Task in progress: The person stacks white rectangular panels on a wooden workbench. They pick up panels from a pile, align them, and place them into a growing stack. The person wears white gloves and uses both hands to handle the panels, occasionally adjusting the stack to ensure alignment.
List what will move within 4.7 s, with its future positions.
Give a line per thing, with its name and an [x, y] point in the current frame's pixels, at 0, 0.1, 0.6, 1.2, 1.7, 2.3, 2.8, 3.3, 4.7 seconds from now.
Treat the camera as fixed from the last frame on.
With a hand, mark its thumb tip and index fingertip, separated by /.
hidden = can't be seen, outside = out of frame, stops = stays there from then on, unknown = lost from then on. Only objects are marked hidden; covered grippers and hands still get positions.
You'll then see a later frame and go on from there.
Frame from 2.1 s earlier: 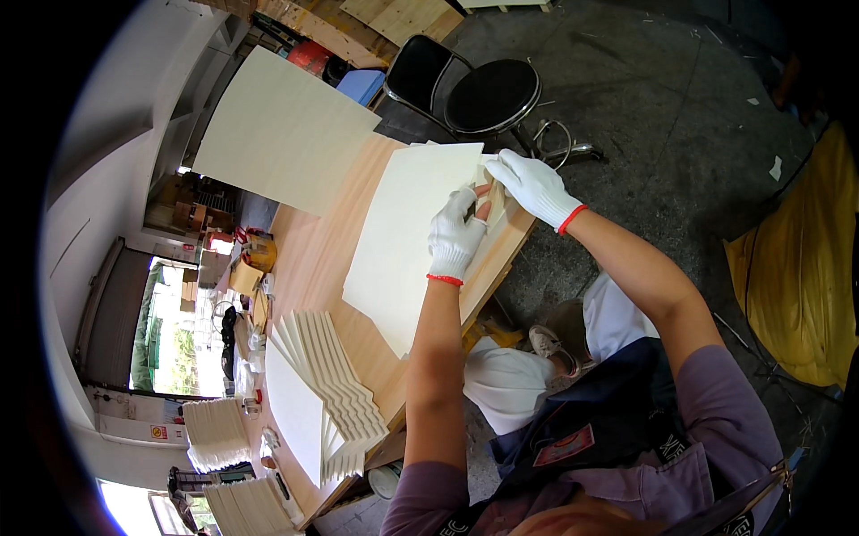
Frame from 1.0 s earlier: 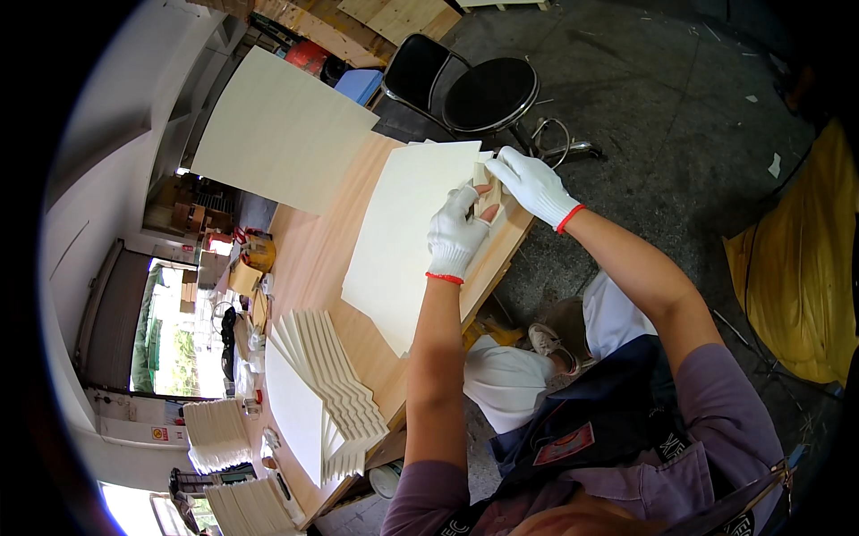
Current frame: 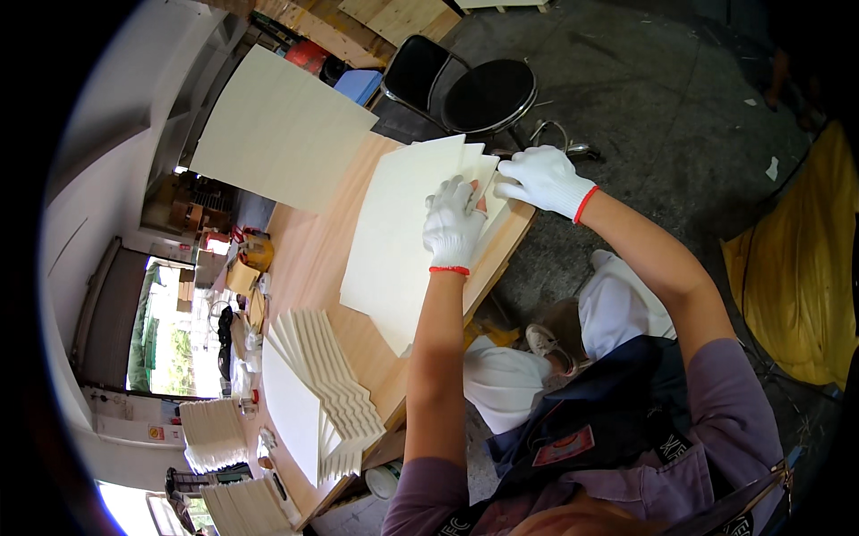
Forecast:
fanned bunch of white panels: [400, 230] [399, 231] [402, 227] [402, 230] [403, 230] [403, 229] [401, 232] [401, 232] [404, 251]
left hand: [479, 201]/[474, 185] [479, 197]/[473, 181] [485, 206]/[480, 190] [486, 208]/[482, 189] [488, 207]/[485, 188] [487, 206]/[486, 187] [482, 206]/[487, 190] [493, 209]/[491, 192] [455, 338]/[449, 320]
right hand: [500, 189]/[512, 174] [493, 186]/[502, 173] [492, 163]/[494, 163] [493, 163]/[497, 164] [493, 165]/[497, 165] [491, 164]/[500, 169] [509, 176]/[526, 180] [504, 173]/[517, 176] [458, 236]/[462, 239]

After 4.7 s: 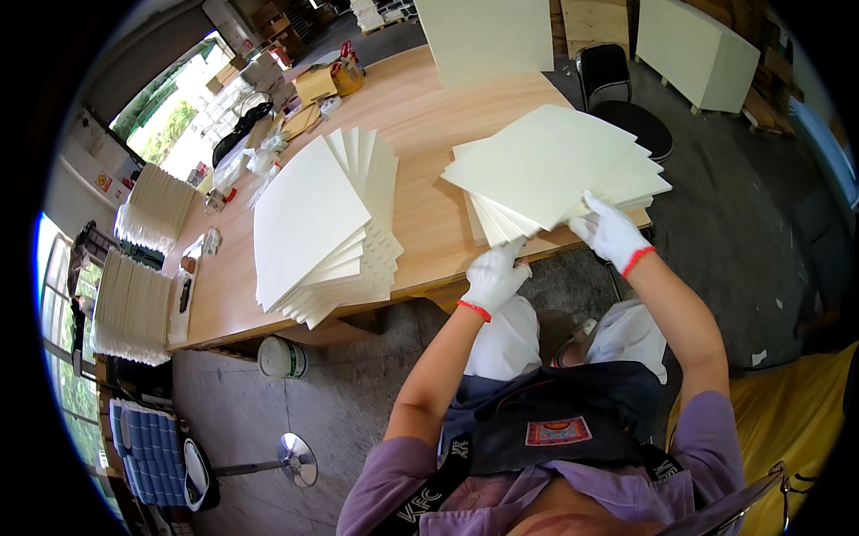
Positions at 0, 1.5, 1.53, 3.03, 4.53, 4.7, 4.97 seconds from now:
fanned bunch of white panels: [544, 167] [292, 215] [292, 214] [329, 195] stops
left hand: [517, 264]/[521, 247] [288, 260]/[290, 256] [288, 261]/[290, 257] [605, 185]/[608, 181] [609, 194]/[615, 178] [608, 188]/[614, 175] [608, 198]/[612, 183]
right hand: [589, 193]/[579, 198] [337, 208]/[346, 224] [337, 208]/[346, 224] [631, 193]/[645, 191] unknown

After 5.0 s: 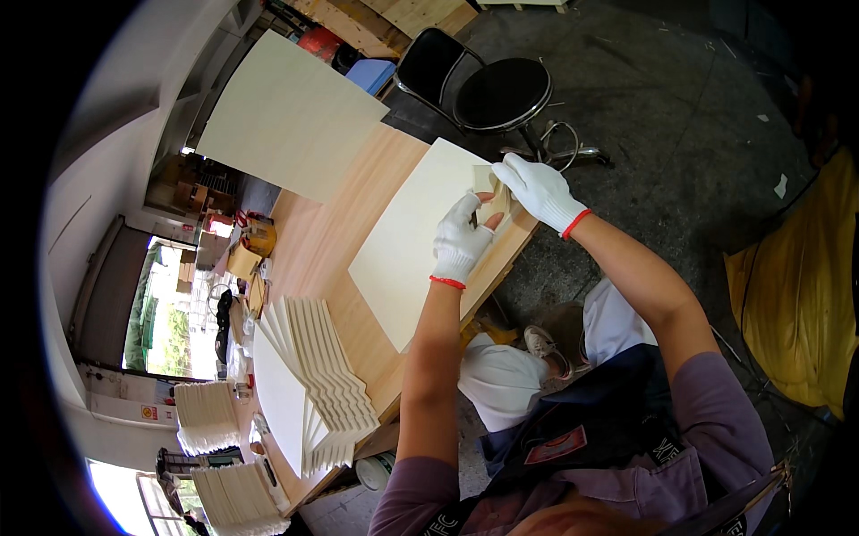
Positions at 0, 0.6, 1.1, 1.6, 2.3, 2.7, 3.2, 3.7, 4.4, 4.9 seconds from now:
left hand: [491, 215]/[485, 196] [488, 211]/[487, 195] [496, 216]/[490, 194] [487, 204]/[479, 176] [480, 203]/[477, 180] [485, 204]/[490, 190] stops
right hand: [497, 168]/[509, 173] [497, 169]/[511, 174] [497, 168]/[512, 174] [502, 173]/[514, 176] [513, 182]/[531, 183] [493, 171]/[506, 178] [501, 168]/[503, 168] [500, 170]/[505, 172] [501, 170]/[510, 174] [518, 184]/[535, 183]

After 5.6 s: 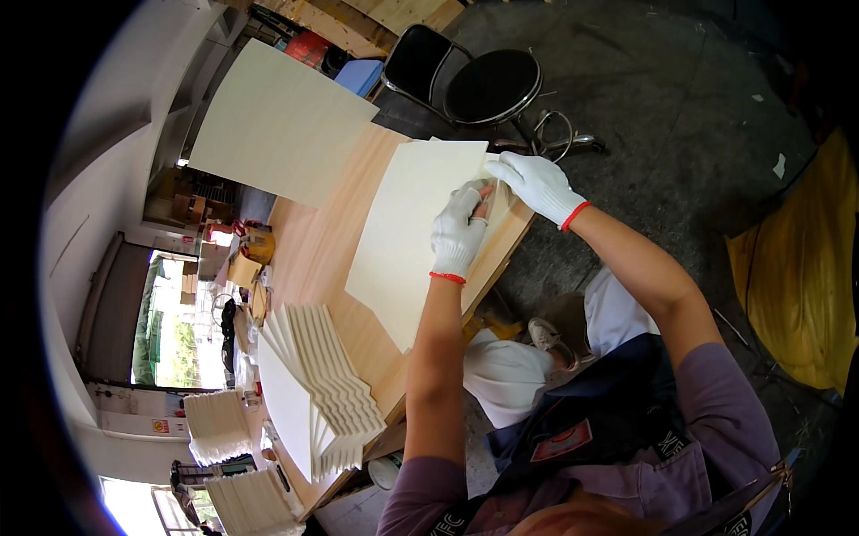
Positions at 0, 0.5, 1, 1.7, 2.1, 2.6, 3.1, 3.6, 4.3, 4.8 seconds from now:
right hand: [492, 165]/[500, 171] [493, 169]/[498, 170] [496, 168]/[501, 168] [496, 168]/[502, 167] [497, 169]/[508, 171] [516, 163]/[528, 164] [508, 188]/[525, 180] [498, 168]/[498, 170] stops

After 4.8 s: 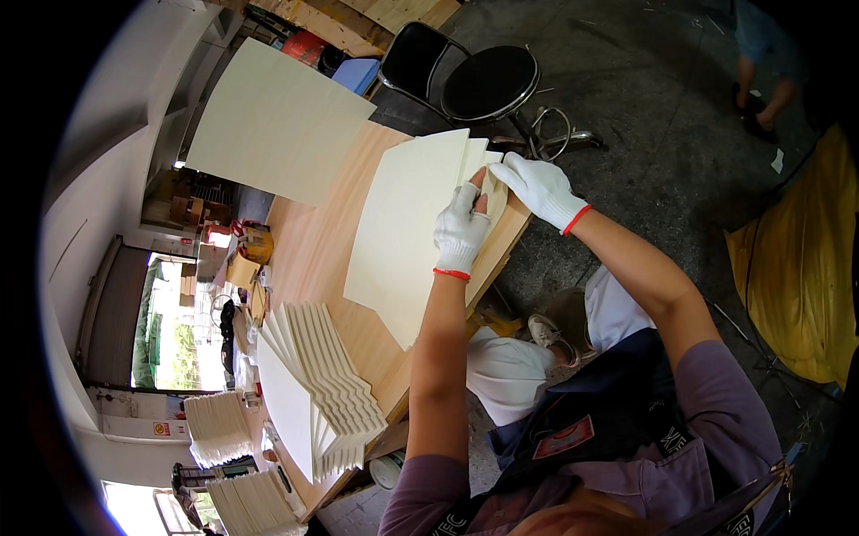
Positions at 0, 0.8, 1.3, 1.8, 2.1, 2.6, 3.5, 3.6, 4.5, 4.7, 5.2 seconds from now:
fanned bunch of white panels: [404, 226] [404, 226] [405, 226] [403, 235] [409, 234] [405, 226] [229, 398] [223, 419] [282, 421] [283, 420] [286, 413]
left hand: [486, 197]/[486, 180] [487, 200]/[490, 187] [495, 204]/[492, 185] [489, 208]/[481, 184] [491, 303]/[486, 285] [348, 332]/[381, 306] [284, 447]/[273, 435] [278, 461]/[268, 453] [321, 489]/[321, 492] [320, 481]/[315, 487] [318, 477]/[315, 483]
right hand: [498, 167]/[504, 167] [498, 169]/[509, 170] [500, 169]/[510, 169] [484, 162]/[477, 170] [466, 208]/[465, 212] [475, 186]/[472, 184] [285, 415]/[285, 391] [265, 427]/[269, 405] [303, 386]/[323, 361] [312, 396]/[318, 370] [313, 386]/[318, 374]

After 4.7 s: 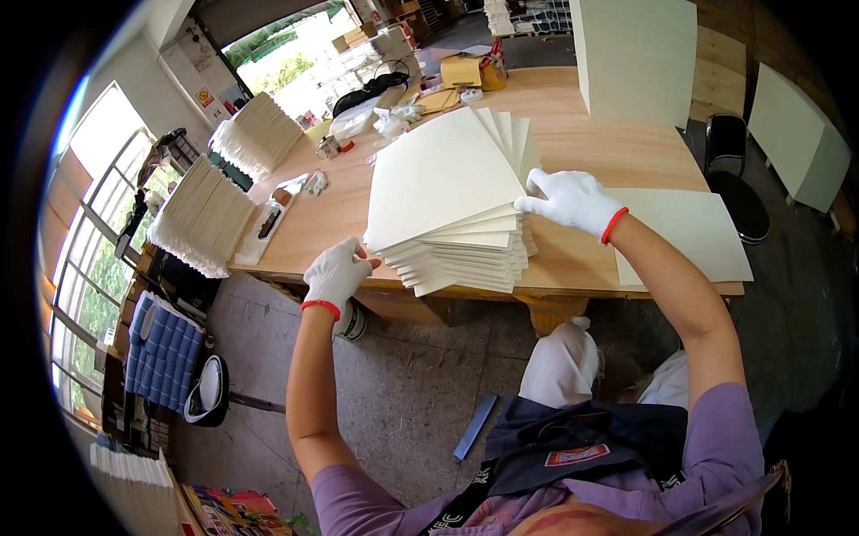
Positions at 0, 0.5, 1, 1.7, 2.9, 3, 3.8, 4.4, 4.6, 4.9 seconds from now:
fanned bunch of white panels: [440, 181] [443, 181] [442, 180] [447, 177] [420, 179] stops
thin stack of white panels: [679, 236] [679, 236] [679, 236] [679, 236] [665, 236] [664, 231] [636, 14] outside outside hidden
left hand: [375, 263]/[354, 260] [378, 257]/[363, 257] [374, 257]/[362, 261] [366, 258]/[355, 265] [629, 257]/[615, 232] [630, 247]/[612, 222] [618, 104]/[615, 108] outside outside unknown
right hand: [519, 201]/[542, 195] [532, 198]/[539, 197] [530, 195]/[539, 195] [535, 197]/[543, 194] [738, 250]/[739, 249] [738, 248]/[735, 247] unknown

